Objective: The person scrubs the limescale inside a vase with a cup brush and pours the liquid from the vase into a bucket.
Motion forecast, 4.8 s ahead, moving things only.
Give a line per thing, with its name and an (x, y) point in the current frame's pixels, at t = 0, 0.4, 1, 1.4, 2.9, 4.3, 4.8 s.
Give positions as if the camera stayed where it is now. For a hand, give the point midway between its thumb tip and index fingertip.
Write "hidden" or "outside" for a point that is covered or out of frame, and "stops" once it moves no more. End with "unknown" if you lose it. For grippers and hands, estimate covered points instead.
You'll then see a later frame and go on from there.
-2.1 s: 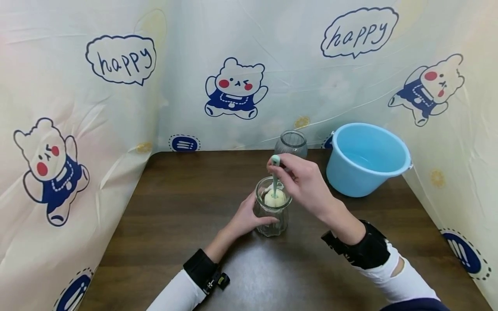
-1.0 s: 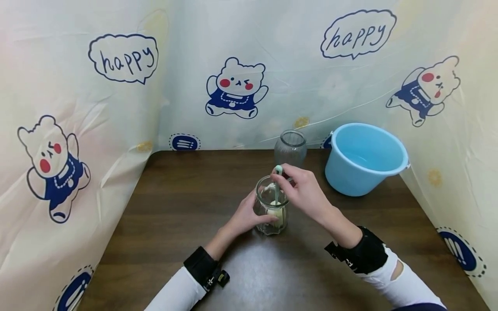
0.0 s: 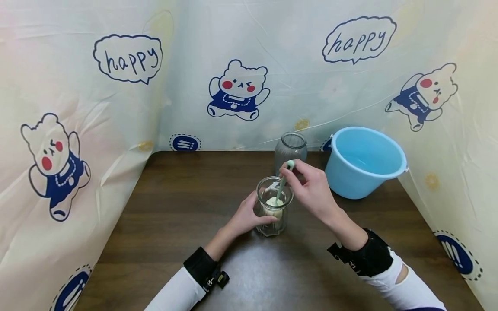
green-handled sponge cup brush: (280, 190) (278, 198) (279, 194) (278, 187) (274, 192) (283, 176) (284, 174)
right hand: (273, 174) (271, 180) (275, 176) (272, 174) (268, 178) (278, 156) (280, 154)

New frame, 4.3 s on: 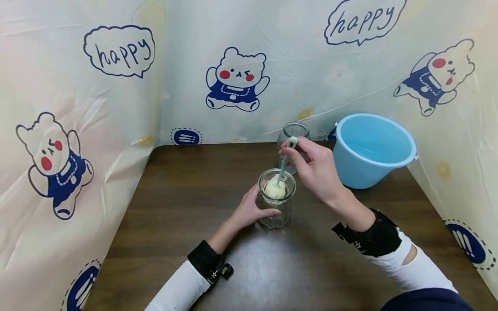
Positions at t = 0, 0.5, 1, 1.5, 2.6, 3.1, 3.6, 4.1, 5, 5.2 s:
green-handled sponge cup brush: (282, 171) (283, 169) (283, 170) (281, 166) (282, 161) (288, 161) (289, 164) (285, 175) (279, 179) (276, 183)
right hand: (277, 149) (277, 148) (275, 152) (275, 149) (276, 140) (283, 139) (287, 145) (285, 154) (274, 164) (269, 169)

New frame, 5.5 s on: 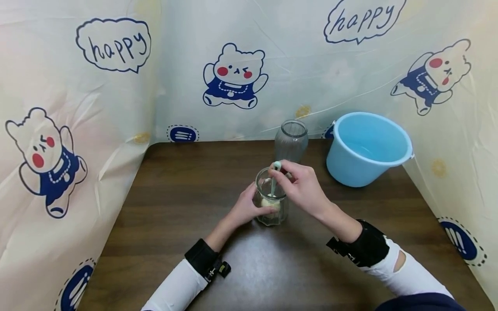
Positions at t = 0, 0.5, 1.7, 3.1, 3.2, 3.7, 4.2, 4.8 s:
right hand: (264, 173) (263, 178) (269, 165) (261, 173) (262, 170) (264, 174) (265, 173) (266, 163)

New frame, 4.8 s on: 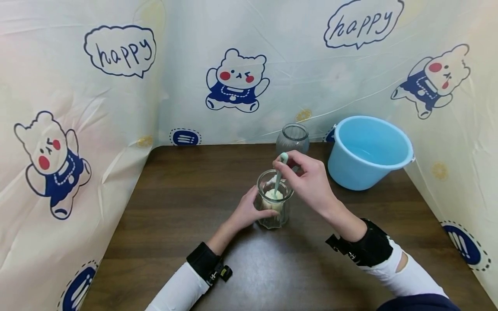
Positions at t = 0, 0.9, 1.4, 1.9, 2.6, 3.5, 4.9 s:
green-handled sponge cup brush: (278, 181) (312, 153) (347, 178) (358, 225) (362, 236) (363, 236) hidden
right hand: (268, 165) (325, 122) (348, 141) (327, 190) (322, 207) (325, 208) (281, 197)

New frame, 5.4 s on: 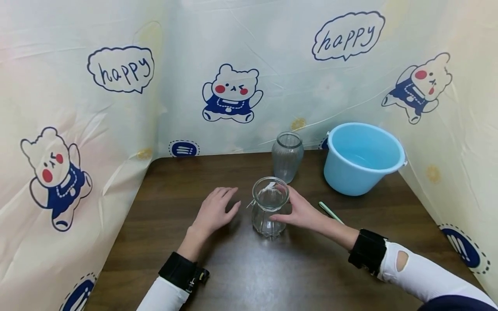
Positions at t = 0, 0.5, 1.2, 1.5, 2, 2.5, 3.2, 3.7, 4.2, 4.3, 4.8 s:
clear flared glass vase with ribbon: (269, 208) (270, 208) (308, 192) (354, 182) (432, 167) (448, 130) (423, 130) (421, 126) (415, 128) (415, 128) (426, 135)
right hand: (265, 200) (259, 201) (299, 184) (345, 173) (422, 143) (435, 114) (394, 130) (385, 136) (382, 139) (382, 138) (391, 139)

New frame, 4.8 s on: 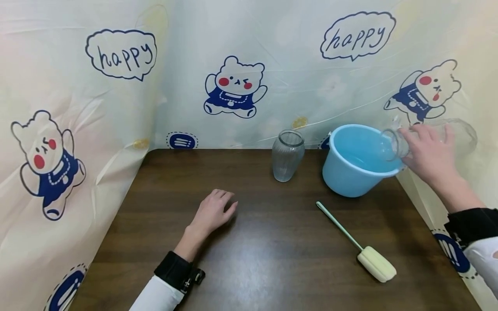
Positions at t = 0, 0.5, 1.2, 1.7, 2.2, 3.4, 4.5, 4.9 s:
clear flared glass vase with ribbon: (430, 141) (441, 149) (406, 172) (350, 177) (284, 176) (249, 161) stops
right hand: (395, 143) (419, 144) (397, 156) (340, 168) (274, 165) (241, 150) (281, 184) (298, 197)

